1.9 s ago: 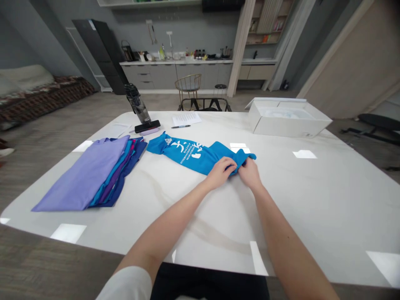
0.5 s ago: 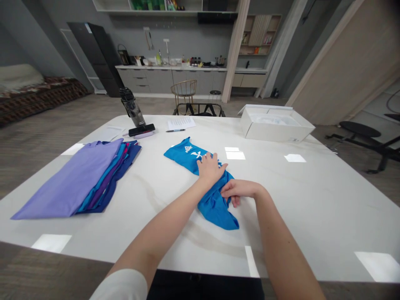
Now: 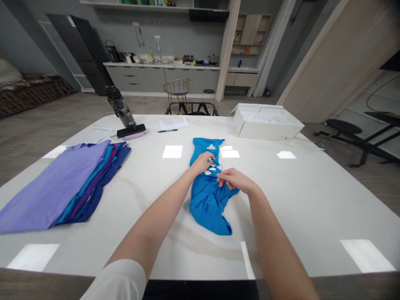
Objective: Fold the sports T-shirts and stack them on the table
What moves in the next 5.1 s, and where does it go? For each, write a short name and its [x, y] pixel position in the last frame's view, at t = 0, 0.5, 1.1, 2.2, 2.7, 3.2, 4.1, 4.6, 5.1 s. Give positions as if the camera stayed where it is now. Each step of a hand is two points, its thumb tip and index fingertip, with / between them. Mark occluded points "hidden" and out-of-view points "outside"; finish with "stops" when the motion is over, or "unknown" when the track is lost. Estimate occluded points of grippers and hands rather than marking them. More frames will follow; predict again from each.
blue sports T-shirt: [211, 181] [210, 180] [209, 181] [204, 183] [199, 182] [200, 181] [192, 179] [195, 176] [199, 176]
left hand: [211, 161]/[214, 159] [197, 156]/[198, 157] [191, 149]/[192, 150] [185, 160]/[185, 153] [168, 147]/[167, 140] [184, 158]/[184, 160] [168, 163]/[164, 155] [166, 168]/[162, 154] [168, 158]/[168, 149]
right hand: [217, 174]/[219, 182] [209, 163]/[209, 160] [207, 160]/[213, 159] [197, 151]/[194, 155] [191, 167]/[193, 165] [200, 161]/[198, 157] [174, 161]/[176, 159] [217, 143]/[219, 146] [235, 151]/[235, 149]

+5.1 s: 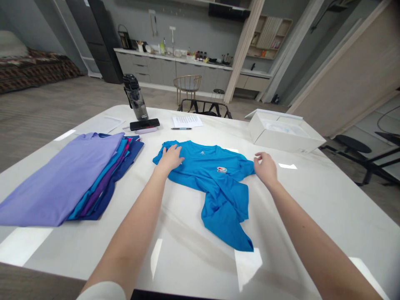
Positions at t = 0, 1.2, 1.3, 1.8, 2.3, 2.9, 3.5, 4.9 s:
blue sports T-shirt: [214, 182] [220, 181] [220, 179] [220, 178] [221, 175] [218, 175] [212, 179] [218, 204]
left hand: [183, 159]/[183, 149] [206, 142]/[203, 137] [203, 140]/[202, 137] [201, 133]/[201, 133] [214, 155]/[215, 151] [205, 187]/[212, 189] [216, 204]/[213, 193] [146, 249]/[149, 253]
right hand: [254, 159]/[253, 157] [224, 142]/[224, 139] [226, 140]/[226, 140] [229, 136]/[229, 137] [223, 152]/[223, 150] [240, 181]/[233, 179] [222, 196]/[219, 192] [298, 253]/[289, 250]

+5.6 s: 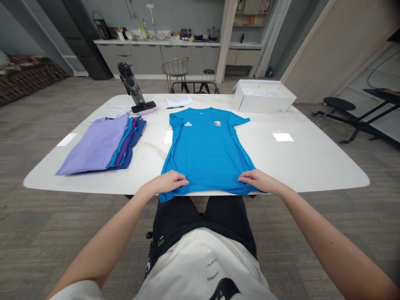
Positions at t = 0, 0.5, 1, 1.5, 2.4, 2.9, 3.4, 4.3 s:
blue sports T-shirt: [206, 150] [207, 148] [206, 149] [204, 143] [206, 143] [206, 145] [206, 139] [206, 138]
left hand: [189, 181]/[184, 187] [188, 173]/[185, 172] [199, 136]/[196, 129] [179, 123]/[169, 120] [171, 120]/[167, 115] [177, 118]/[176, 117] [172, 110]/[171, 111] [191, 105]/[190, 105]
right hand: [239, 178]/[240, 184] [236, 175]/[242, 179] [211, 131]/[212, 130] [219, 120]/[222, 118] [250, 122]/[252, 121] [247, 118]/[250, 117] [248, 113]/[249, 115] [217, 107]/[217, 108]

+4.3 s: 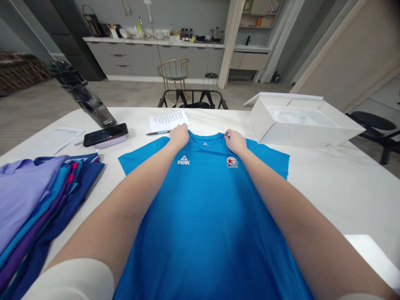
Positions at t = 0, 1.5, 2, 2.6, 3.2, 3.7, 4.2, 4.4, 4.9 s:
blue sports T-shirt: [208, 208] outside outside outside [216, 215] [222, 211] [225, 246] [197, 225] [196, 216]
left hand: [185, 131]/[184, 130] [185, 254]/[184, 220] outside/[193, 291] [207, 269]/[209, 230] [231, 150]/[232, 141] [238, 138]/[238, 137] unknown
right hand: [226, 135]/[225, 134] [241, 241]/[240, 212] outside/[248, 279] [257, 266]/[247, 229] [277, 151]/[278, 150] [285, 159]/[289, 162] [229, 123]/[235, 126] [224, 136]/[219, 133] [231, 138]/[230, 136]

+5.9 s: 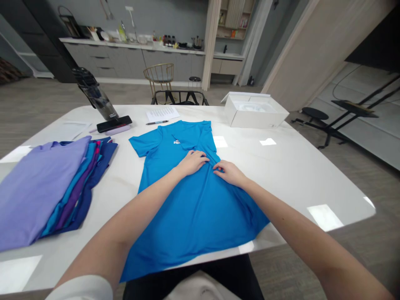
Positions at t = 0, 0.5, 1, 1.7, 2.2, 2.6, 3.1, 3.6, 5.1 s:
blue sports T-shirt: [186, 183] [187, 184] [191, 190] [183, 184] [184, 183] [188, 180] [188, 177] stops
left hand: [205, 163]/[209, 161] [224, 181]/[230, 177] [225, 176]/[227, 174] [210, 213]/[210, 203] [188, 160]/[189, 155] [185, 131]/[181, 130] [186, 128]/[185, 129] [179, 128]/[179, 126] [185, 120]/[186, 122]
right hand: [215, 171]/[213, 170] [249, 197]/[248, 194] [256, 227]/[262, 229] [218, 235]/[220, 235] [212, 164]/[213, 165] [207, 126]/[206, 123] [206, 125]/[206, 124] [206, 123]/[206, 122] [187, 120]/[191, 129]

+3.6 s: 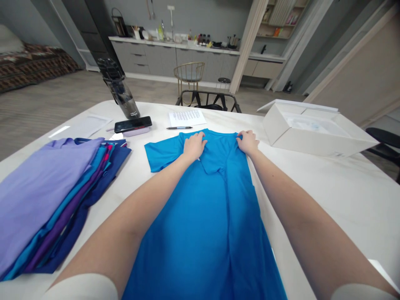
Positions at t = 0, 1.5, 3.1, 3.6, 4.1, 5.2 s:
blue sports T-shirt: [206, 204] [211, 211] [220, 211] [220, 219] [221, 233] [235, 261]
left hand: [205, 140]/[204, 137] [216, 133]/[216, 135] [214, 144]/[213, 137] [218, 174]/[221, 169] [203, 218]/[199, 212] outside
right hand: [239, 136]/[239, 135] [217, 132]/[219, 142] [242, 153]/[245, 147] [227, 169]/[225, 164] [213, 205]/[207, 200] [226, 234]/[220, 227]

